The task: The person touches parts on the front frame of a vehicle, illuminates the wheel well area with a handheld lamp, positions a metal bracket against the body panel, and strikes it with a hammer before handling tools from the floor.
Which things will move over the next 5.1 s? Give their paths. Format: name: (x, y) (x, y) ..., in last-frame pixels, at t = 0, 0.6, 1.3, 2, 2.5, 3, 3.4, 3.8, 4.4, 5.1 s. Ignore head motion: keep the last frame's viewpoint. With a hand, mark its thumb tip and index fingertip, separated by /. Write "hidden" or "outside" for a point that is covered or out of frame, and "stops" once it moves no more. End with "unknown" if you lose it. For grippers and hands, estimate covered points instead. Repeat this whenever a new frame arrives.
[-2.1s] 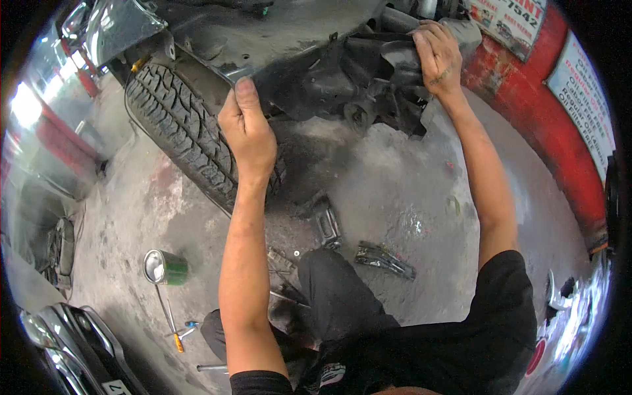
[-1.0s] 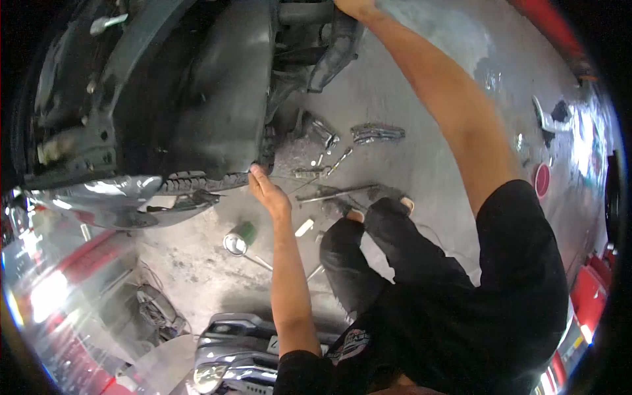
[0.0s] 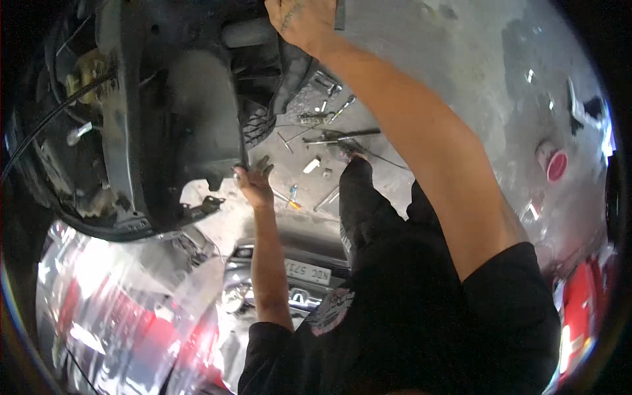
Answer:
left hand: (236, 169)/(243, 153) (255, 131)/(266, 118) (258, 111)/(263, 102) (434, 259)/(433, 254) (428, 223)/(426, 217) (461, 201)/(456, 197) (480, 175)/(474, 172) (440, 54)/(432, 52) unknown
right hand: outside outside (263, 0)/outside (521, 196)/(519, 193) (519, 142)/(513, 131) (575, 108)/(570, 96) (566, 123)/(561, 116) unknown

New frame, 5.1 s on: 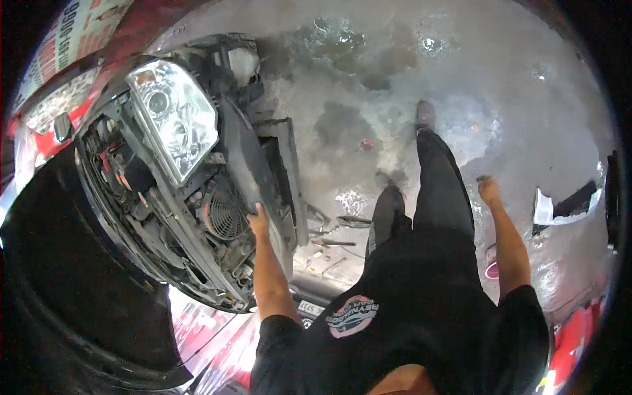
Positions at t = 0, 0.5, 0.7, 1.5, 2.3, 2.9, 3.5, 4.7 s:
left hand: (259, 203)/(248, 215) (260, 205)/(251, 219) (261, 205)/(250, 216) (147, 138)/(132, 142) (149, 147)/(134, 151) (152, 145)/(137, 146) (146, 136)/(135, 142) (336, 325)/(316, 301)
right hand: (480, 184)/(477, 180) (484, 172)/(482, 169) (488, 158)/(485, 155) (470, 152)/(471, 147) (375, 118)/(372, 117) (383, 124)/(381, 125) (386, 118)/(381, 116) (475, 114)/(473, 114)

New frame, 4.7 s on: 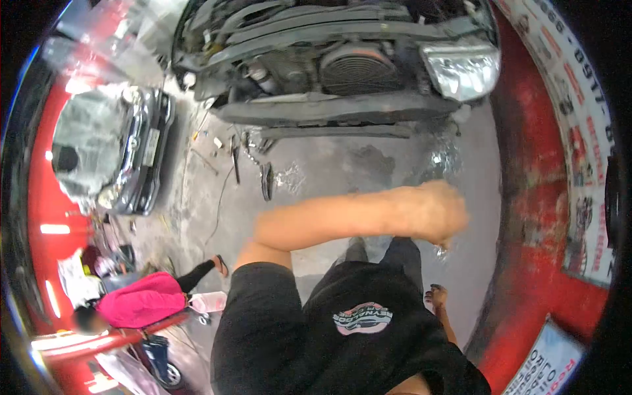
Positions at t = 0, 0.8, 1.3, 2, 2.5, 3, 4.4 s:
left hand: (437, 246)/(452, 224) (248, 253)/(239, 234) (316, 294)/(318, 296) (233, 270)/(237, 270) (244, 267)/(249, 268) (212, 231)/(217, 230) (196, 95)/(203, 97)
right hand: (432, 286)/(429, 285) (438, 208)/(435, 211) (381, 175)/(379, 174) (278, 195)/(280, 193) (287, 159)/(289, 155) (234, 115)/(233, 100) (229, 118)/(225, 100)

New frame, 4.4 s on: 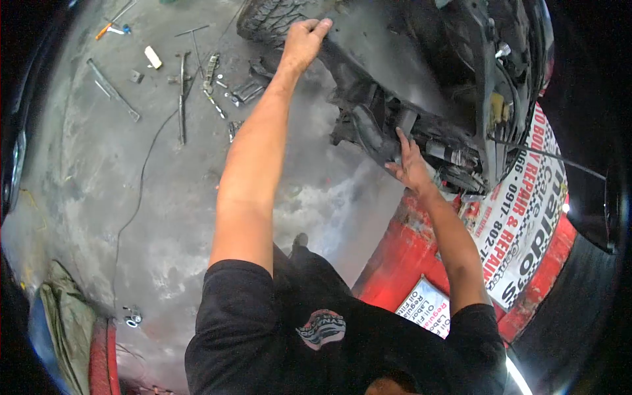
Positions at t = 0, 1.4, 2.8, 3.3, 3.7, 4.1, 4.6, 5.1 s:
left hand: (331, 23)/(326, 31) (322, 27)/(329, 28) (244, 228)/(247, 215) (236, 297)/(234, 286) (260, 289)/(258, 279) (259, 290)/(255, 280) (260, 296)/(258, 285) (256, 293)/(254, 281)
right hand: (390, 165)/(402, 129) (384, 165)/(398, 129) (391, 166)/(403, 133) (392, 166)/(406, 137) (406, 177)/(421, 159) stops

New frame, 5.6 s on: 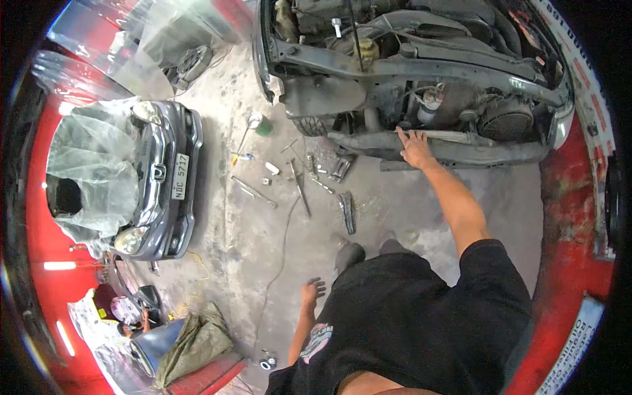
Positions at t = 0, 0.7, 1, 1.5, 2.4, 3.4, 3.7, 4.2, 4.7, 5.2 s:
left hand: (317, 284)/(320, 277) (322, 285)/(325, 277) (326, 280)/(328, 273) (319, 256)/(324, 249) (316, 279)/(321, 274) (325, 272)/(329, 266) (324, 270)/(326, 264) (306, 259)/(310, 257) (263, 83)/(275, 80) (259, 71)/(266, 69)
right hand: (403, 153)/(399, 127) (405, 154)/(401, 128) (397, 218)/(392, 208) (434, 251)/(436, 245) (420, 272)/(418, 264) (400, 207)/(397, 198) (339, 129)/(334, 119) (319, 66)/(305, 46) (320, 69)/(302, 47) (321, 71)/(302, 48)

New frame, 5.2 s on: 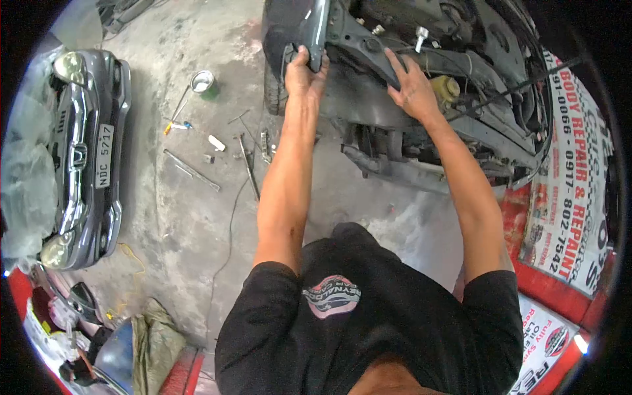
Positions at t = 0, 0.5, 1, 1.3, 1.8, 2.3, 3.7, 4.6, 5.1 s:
left hand: (298, 46)/(309, 45) (304, 92)/(310, 89) (303, 92)/(296, 92) (304, 93)/(293, 94) (298, 120)/(286, 115) (249, 308)/(249, 308) (134, 158)/(139, 156) (162, 51)/(168, 52) unknown
right hand: (391, 88)/(390, 51) (391, 85)/(387, 49) (391, 86)/(387, 49) (391, 87)/(387, 50) (389, 83)/(384, 50) (391, 83)/(392, 54) (391, 85)/(407, 58) (410, 96)/(418, 102) unknown

